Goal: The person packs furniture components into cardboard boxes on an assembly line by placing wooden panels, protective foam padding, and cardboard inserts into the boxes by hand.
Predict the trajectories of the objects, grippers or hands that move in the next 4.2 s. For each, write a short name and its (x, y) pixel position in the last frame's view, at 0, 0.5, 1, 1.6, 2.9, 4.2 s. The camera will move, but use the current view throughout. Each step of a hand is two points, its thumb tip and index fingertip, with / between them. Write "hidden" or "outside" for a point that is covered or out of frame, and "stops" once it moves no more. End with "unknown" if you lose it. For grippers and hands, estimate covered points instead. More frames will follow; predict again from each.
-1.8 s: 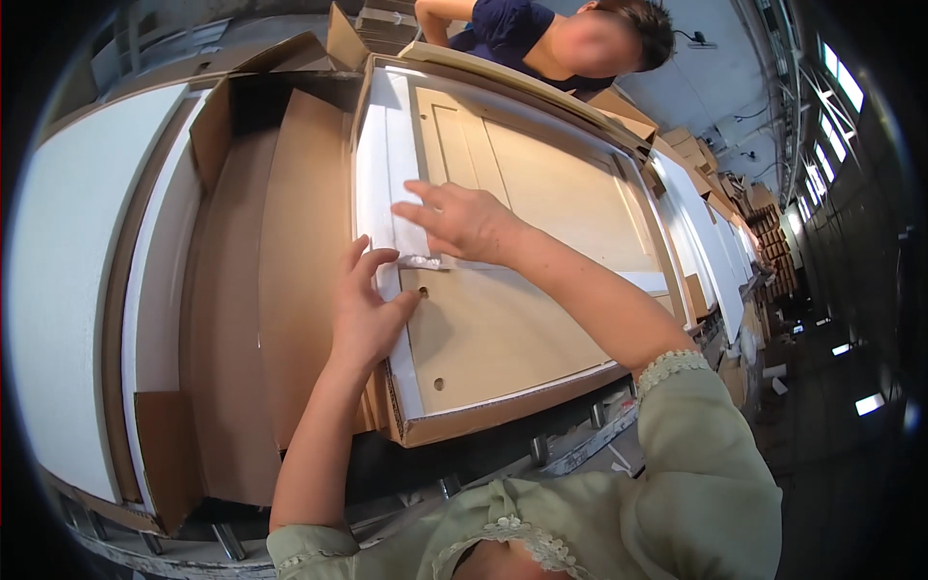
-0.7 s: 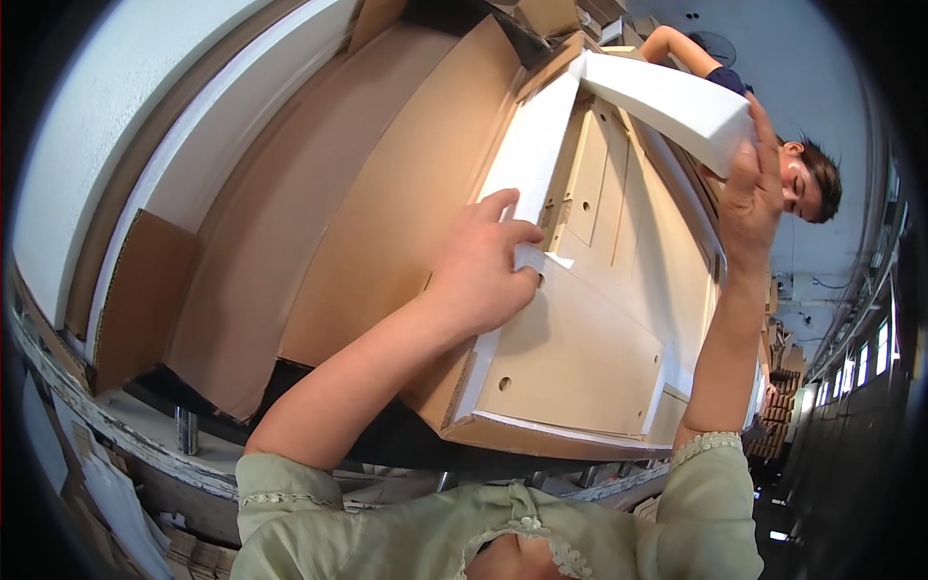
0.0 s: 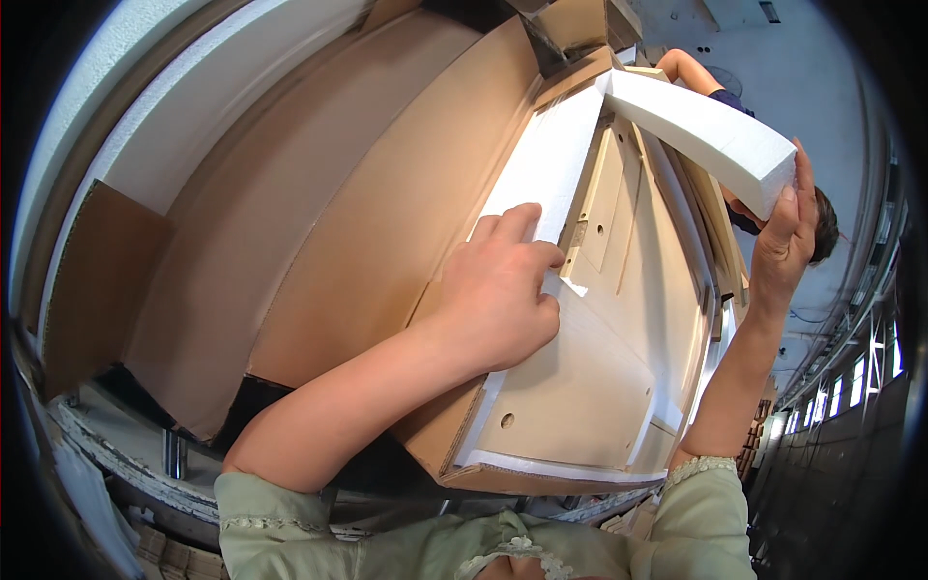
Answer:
long white foam block: (703, 130) (692, 119) (580, 110) (565, 88) (557, 95) (557, 95)
left hand: (536, 292)/(551, 261) (522, 270)/(533, 208) (462, 242)/(488, 160) (521, 129)/(521, 68) (545, 265)/(541, 207) (621, 398)/(609, 364)
right hand: (791, 192)/(789, 143) (766, 164)/(755, 123) (531, 215)/(563, 149) (580, 216)/(588, 155) (654, 382)/(661, 361) (672, 492)/(674, 491)

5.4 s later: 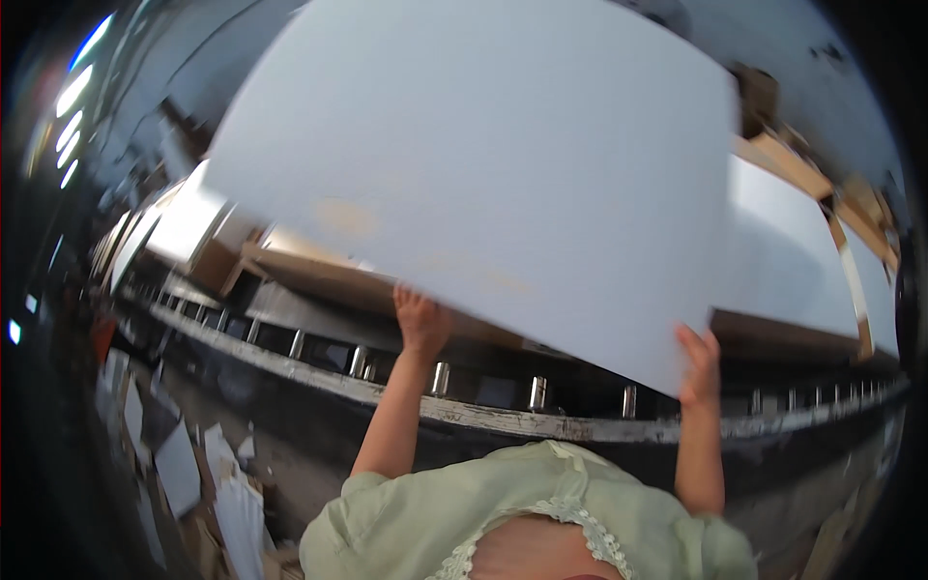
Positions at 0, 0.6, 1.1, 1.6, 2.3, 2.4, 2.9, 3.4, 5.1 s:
large white foam sheet: (493, 174) (420, 237) (404, 219) stops
large white foam sheet: (783, 249) (783, 249) (777, 252) (792, 248) (812, 256) (819, 250) (772, 170) (730, 132) (726, 86)
long white foam block: hidden hidden hidden hidden hidden hidden (661, 187) (601, 170) (579, 130)
left hand: (454, 292)/(447, 278) (434, 343)/(430, 325) (662, 324)/(656, 309) (654, 270)/(626, 260) (629, 186)/(621, 190) (617, 164)/(609, 168) (663, 255)/(653, 253) (596, 221)/(589, 216) (591, 157)/(588, 124)
right hand: (688, 331)/(683, 313) (543, 296)/(543, 299) (773, 323)/(773, 295) (763, 336)/(751, 289) (799, 293)/(803, 271) (806, 297)/(806, 268) (848, 222)/(836, 198) (830, 179)/(824, 153) (854, 138)/(854, 122)

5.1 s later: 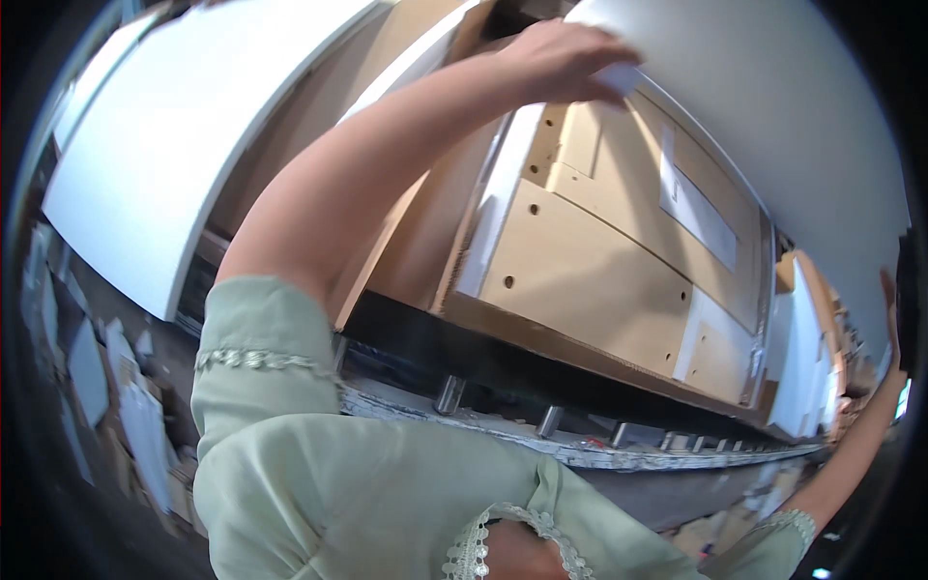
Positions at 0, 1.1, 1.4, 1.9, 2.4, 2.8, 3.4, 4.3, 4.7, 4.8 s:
large white foam sheet: (783, 116) (827, 125) (819, 111) (771, 86) (695, 55) (799, 230) (853, 284) (710, 283) (718, 295) (742, 314)
long white foam block: (606, 58) (597, 43) (608, 28) (533, 83) (483, 66) (386, 39) (386, 39) hidden hidden hidden
long narrow cardboard box: (760, 304) (760, 304) (760, 304) (760, 304) (760, 304) (760, 304) (697, 261) (723, 279) (793, 196) (806, 199)
left hand: (620, 108)/(639, 63) (650, 85)/(649, 48) (639, 75)/(641, 29) (517, 158)/(539, 113) (473, 151)/(468, 145) (793, 279)/(867, 293) (811, 250)/(848, 235) (407, 398)/(407, 366) (461, 442)/(498, 387) (552, 434)/(598, 386)

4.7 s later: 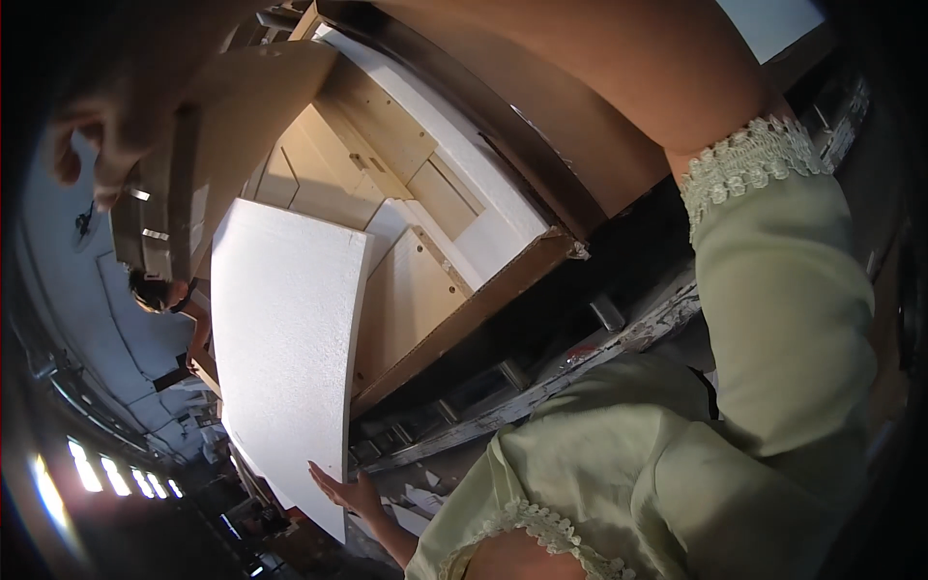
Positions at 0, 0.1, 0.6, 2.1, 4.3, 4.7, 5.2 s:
large white foam sheet: (290, 341) (293, 323) (305, 227) (305, 227) (312, 192) (318, 159) (394, 42)
long narrow cardboard box: (218, 138) (207, 125) (186, 190) (214, 228) hidden (354, 209) (354, 209)
left hand: (352, 471)/(310, 459) (340, 461)/(306, 448) (384, 355)/(376, 342) (333, 293)/(326, 288) (326, 396)/(324, 397) (321, 404)/(312, 406) (301, 394)/(297, 390)
right hand: (182, 131)/(143, 107) (198, 108)/(163, 84) (181, 125)/(156, 109) (163, 256)/(164, 232) (459, 232)/(402, 226) (493, 252)/(414, 240) (608, 196)/(569, 169)

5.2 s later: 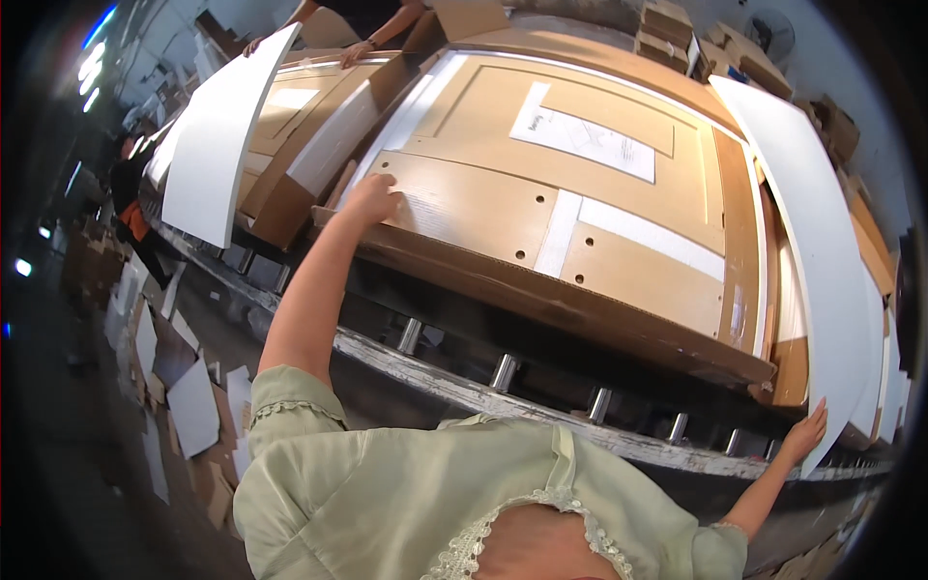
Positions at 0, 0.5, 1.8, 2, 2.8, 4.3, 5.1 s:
wooden door panel with instruction sheet: (573, 138) (573, 138) (573, 138) (573, 138) (573, 138) (503, 125) (511, 112)
small wooden panel with four holes: (457, 207) (431, 195) (392, 173) (392, 168) (387, 174) (373, 178) (384, 174)
left hand: (403, 196)/(396, 186) (467, 182)/(461, 164) (435, 191)/(417, 173) (433, 188)/(420, 165) (439, 195)/(423, 167) stops
right hand: (810, 419)/(825, 397) (616, 227)/(619, 219) (518, 214)/(525, 191) (511, 212)/(521, 183) (492, 217)/(521, 198) (496, 177)/(468, 137) (508, 171)/(474, 130)

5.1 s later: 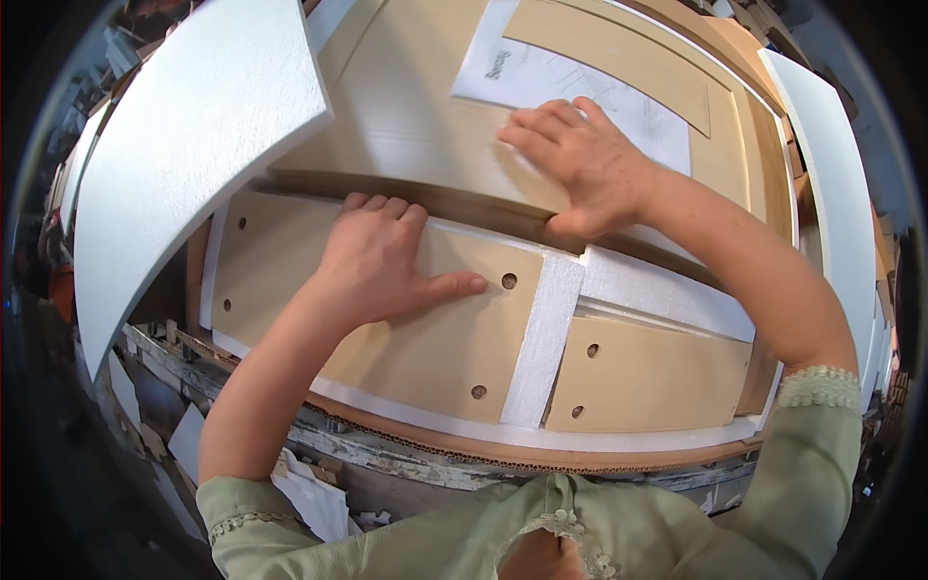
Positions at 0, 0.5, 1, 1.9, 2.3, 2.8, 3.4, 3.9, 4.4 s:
wooden door panel with instruction sheet: (551, 101) (569, 98) (575, 107) (457, 77) stops
small wooden panel with four holes: (370, 304) (362, 305) (356, 299) (326, 295) (340, 286) (351, 284) (323, 277) (323, 275) (313, 272)
left hand: (468, 284)/(409, 228) (461, 275)/(404, 218) (466, 284)/(405, 228) (347, 262)/(329, 195) (346, 258)/(329, 194) (375, 262)/(334, 192) (363, 265)/(321, 188) (381, 261)/(339, 191) (378, 277)/(319, 202)
right hand: (559, 213)/(498, 142) (542, 210)/(498, 139) (538, 212)/(508, 138) (432, 228)/(404, 210) (553, 250)/(545, 246) (576, 243)/(540, 228) (415, 205)/(392, 197) (351, 178)/(361, 177) (441, 223)/(407, 210)

